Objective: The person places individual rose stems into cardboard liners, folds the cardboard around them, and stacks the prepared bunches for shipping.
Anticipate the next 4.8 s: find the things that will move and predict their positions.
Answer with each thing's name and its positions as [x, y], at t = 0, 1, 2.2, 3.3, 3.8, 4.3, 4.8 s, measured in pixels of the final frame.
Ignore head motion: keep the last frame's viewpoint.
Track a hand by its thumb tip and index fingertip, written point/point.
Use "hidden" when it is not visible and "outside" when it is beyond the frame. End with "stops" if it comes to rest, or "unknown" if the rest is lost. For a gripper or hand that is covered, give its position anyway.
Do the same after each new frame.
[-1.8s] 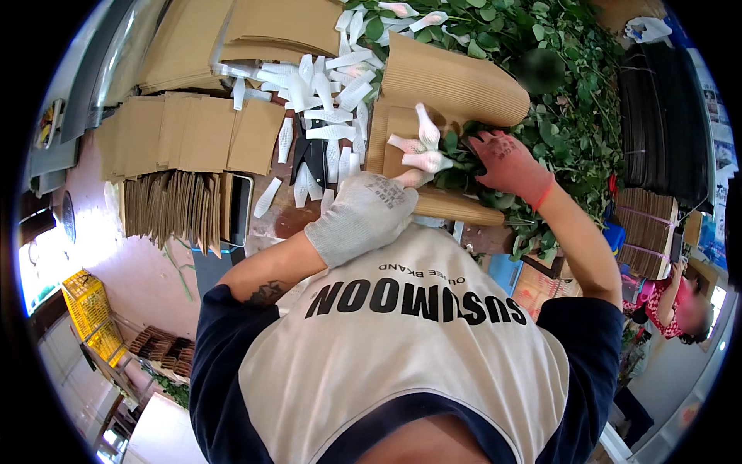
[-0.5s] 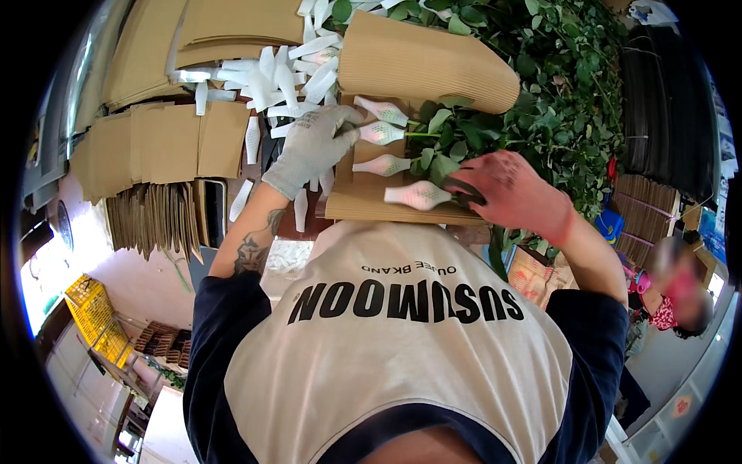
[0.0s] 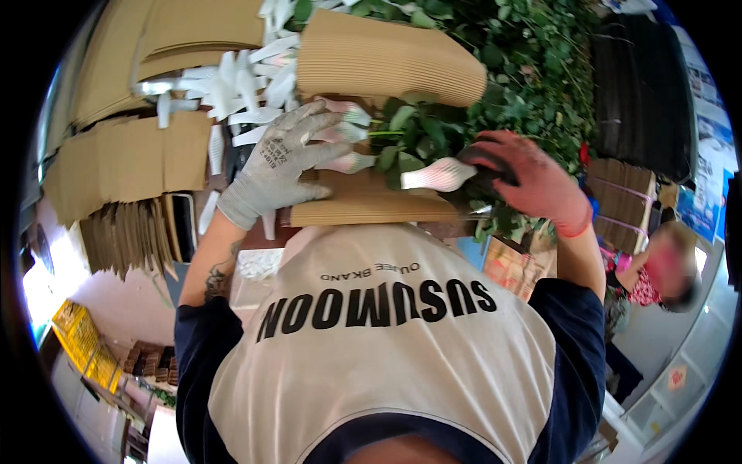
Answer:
pink rose stem: [350, 113] [358, 107] hidden [334, 111] stops
pink rose stem: [345, 132] [363, 121] [378, 107] [359, 123] [349, 132] [357, 126] [354, 125]
pink rose stem: [348, 162] [353, 142] [345, 148] [345, 148] [355, 153] stops
pink rose stem: [444, 175] [351, 178] [348, 177] [348, 177] [348, 177] [348, 177] [340, 176]
white mesh bud sleeve: [342, 164] [348, 142] [340, 149] [340, 149] [352, 155] [346, 154] [348, 151]
white mesh bud sleeve: [437, 175] [347, 178] [344, 177] [344, 177] [344, 177] [344, 177] [337, 176]
white mesh bud sleeve: [341, 132] hidden [373, 108] [356, 121] [346, 132] [354, 125] [352, 125]
left hand: [322, 185]/[346, 146] [332, 150]/[351, 124] [342, 124]/[334, 109] [318, 116]/[317, 98] [331, 168]/[336, 155] [336, 147]/[343, 131] [328, 163]/[332, 140]
right hand: [496, 180]/[473, 149] [402, 181]/[386, 164] [424, 125]/[418, 99] [389, 150]/[385, 125] [390, 142]/[373, 124] [381, 162]/[371, 146] [377, 179]/[359, 162]

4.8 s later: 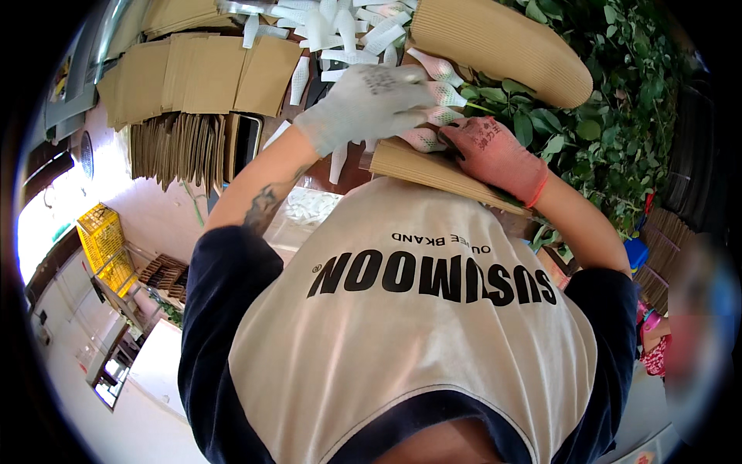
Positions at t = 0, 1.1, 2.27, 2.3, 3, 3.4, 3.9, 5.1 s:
pink rose stem: [437, 67] [437, 67] [437, 67] [437, 67] [437, 67] [437, 67] [433, 73] [422, 78]
pink rose stem: [445, 94] [427, 94] [427, 94] [427, 94] [427, 94] [425, 95] [431, 96] hidden
pink rose stem: [442, 116] [437, 114] [421, 119] stops
white mesh bud sleeve: [438, 116] [437, 115] [376, 97] [357, 89] hidden hidden hidden hidden
white mesh bud sleeve: [443, 94] [421, 93] [421, 93] [421, 93] [421, 93] [421, 93] [421, 95] hidden
left hand: [415, 122]/[424, 101] [408, 139]/[407, 128] [356, 97]/[366, 80] [341, 92]/[351, 75] [413, 137]/[423, 123] [381, 84]/[387, 76] [419, 131]/[425, 117] [414, 124]/[423, 104]
right hand: [458, 153]/[444, 131] [455, 149]/[444, 133] [459, 135]/[446, 112] [459, 135]/[446, 114] [464, 115]/[453, 93] [466, 111]/[454, 89] [467, 111]/[460, 86] [460, 99]/[451, 78]

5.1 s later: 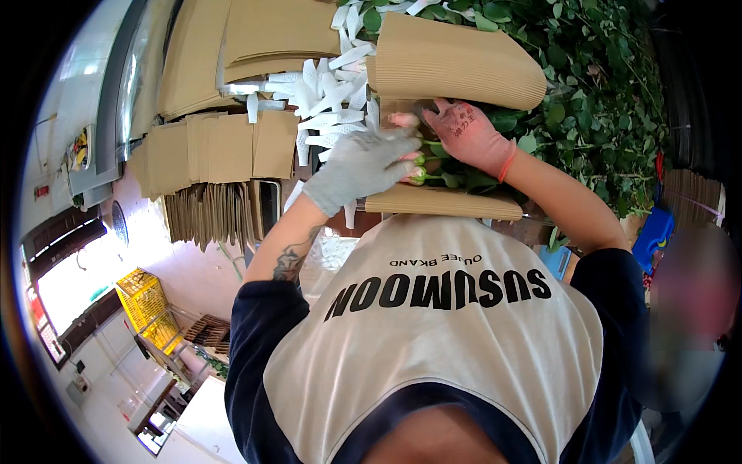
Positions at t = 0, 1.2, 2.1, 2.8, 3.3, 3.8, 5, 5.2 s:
left hand: [402, 162]/[407, 143] [409, 166]/[412, 139] [424, 167]/[424, 141] [420, 165]/[424, 134] [424, 164]/[425, 141] [421, 161]/[424, 136] [373, 111]/[369, 107] [365, 111]/[365, 103]

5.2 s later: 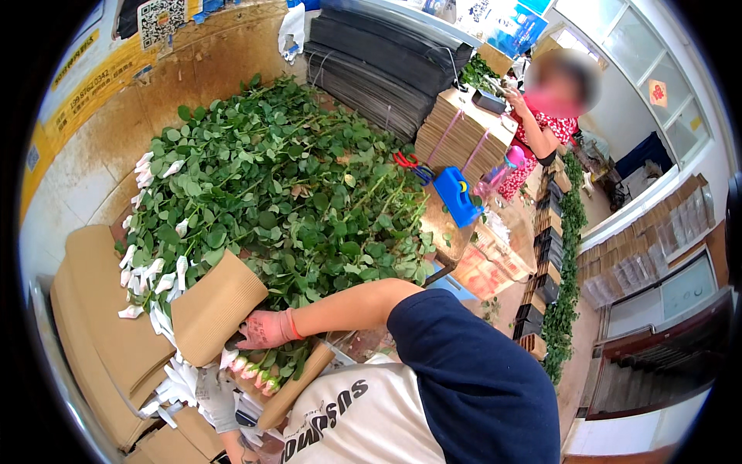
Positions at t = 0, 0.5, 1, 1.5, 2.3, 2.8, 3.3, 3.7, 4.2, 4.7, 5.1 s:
large corrugated cardboard liner: [217, 307] [217, 307] [217, 307] [217, 307] [217, 307] [217, 307] [217, 307] [236, 273] [203, 271] [301, 377] [280, 346]
left hand: [218, 374]/[214, 369] [216, 396]/[209, 385] [252, 374]/[247, 360] [252, 373]/[251, 361] [252, 365]/[249, 363] [262, 374]/[251, 367] [264, 378]/[248, 362] [203, 376]/[201, 369] [233, 367]/[225, 359] [228, 405]/[207, 385] [263, 405]/[261, 391]
right hand: [246, 347]/[240, 342] [261, 327]/[245, 331] [259, 329]/[243, 333] [289, 370]/[280, 362] [278, 363]/[271, 358] [292, 367]/[276, 361] [273, 367]/[262, 361] [232, 227]/[226, 215] [220, 219]/[215, 223] [288, 304]/[277, 322] [288, 364]/[265, 365]

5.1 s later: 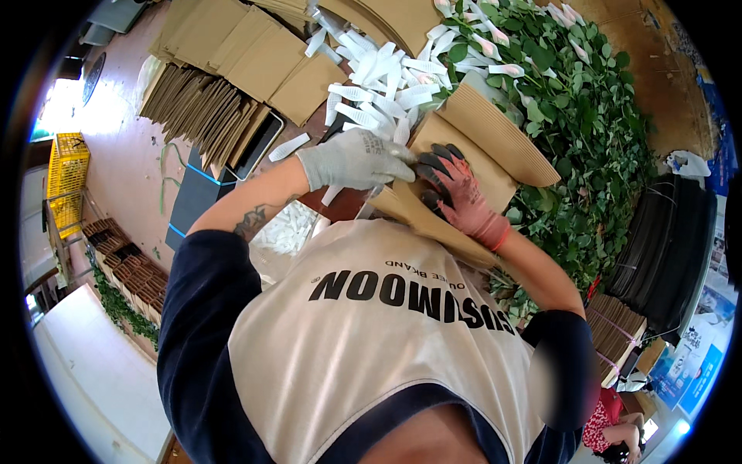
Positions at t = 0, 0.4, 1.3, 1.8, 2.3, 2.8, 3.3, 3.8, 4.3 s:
large corrugated cardboard liner: [452, 191] [442, 219] [449, 190] [436, 183] [426, 230] [430, 203] [443, 185] [458, 187] [451, 187]
small cardboard divider: [306, 86] [306, 86] [317, 76] [409, 127] [573, 187] [471, 182] [450, 168] [458, 158] [458, 158]
bunch of sleeved roses: hidden hidden hidden hidden hidden hidden hidden [527, 75] [593, 108]
left hand: [386, 177]/[405, 174] [391, 173]/[402, 175] [304, 109]/[308, 76] [368, 133]/[394, 117] [407, 236]/[432, 205] [413, 228]/[414, 211] [405, 219]/[406, 201] [398, 224]/[411, 192] [533, 47]/[531, 32]
right hand: [433, 202]/[426, 173] [450, 181]/[445, 153] [413, 202]/[419, 164] [394, 186]/[404, 142] [554, 221]/[546, 189] [479, 193]/[471, 191] [455, 181]/[461, 187] [533, 88]/[528, 80] [605, 117]/[609, 107]

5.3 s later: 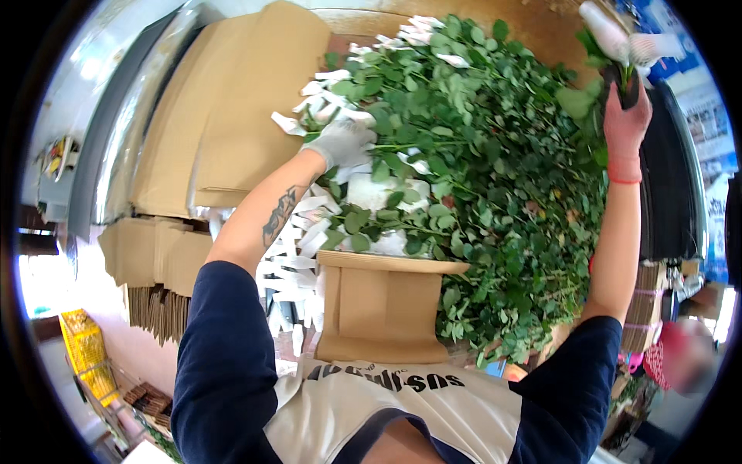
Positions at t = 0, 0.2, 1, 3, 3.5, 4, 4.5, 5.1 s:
bunch of sleeved roses: [614, 58] [486, 80] [473, 68] hidden hidden hidden hidden hidden
leafy sprig: hidden hidden hidden [641, 111] [641, 111] [580, 52] [545, 42] outside
left hand: [370, 151]/[370, 140] [384, 146]/[382, 137] [376, 130]/[383, 115] [353, 328]/[370, 296] [469, 224]/[494, 180] [569, 132]/[574, 119] [527, 99]/[534, 94] [504, 328]/[519, 300]
right hand: [599, 77]/[612, 59] [502, 92]/[504, 55] [495, 93]/[499, 60] unknown

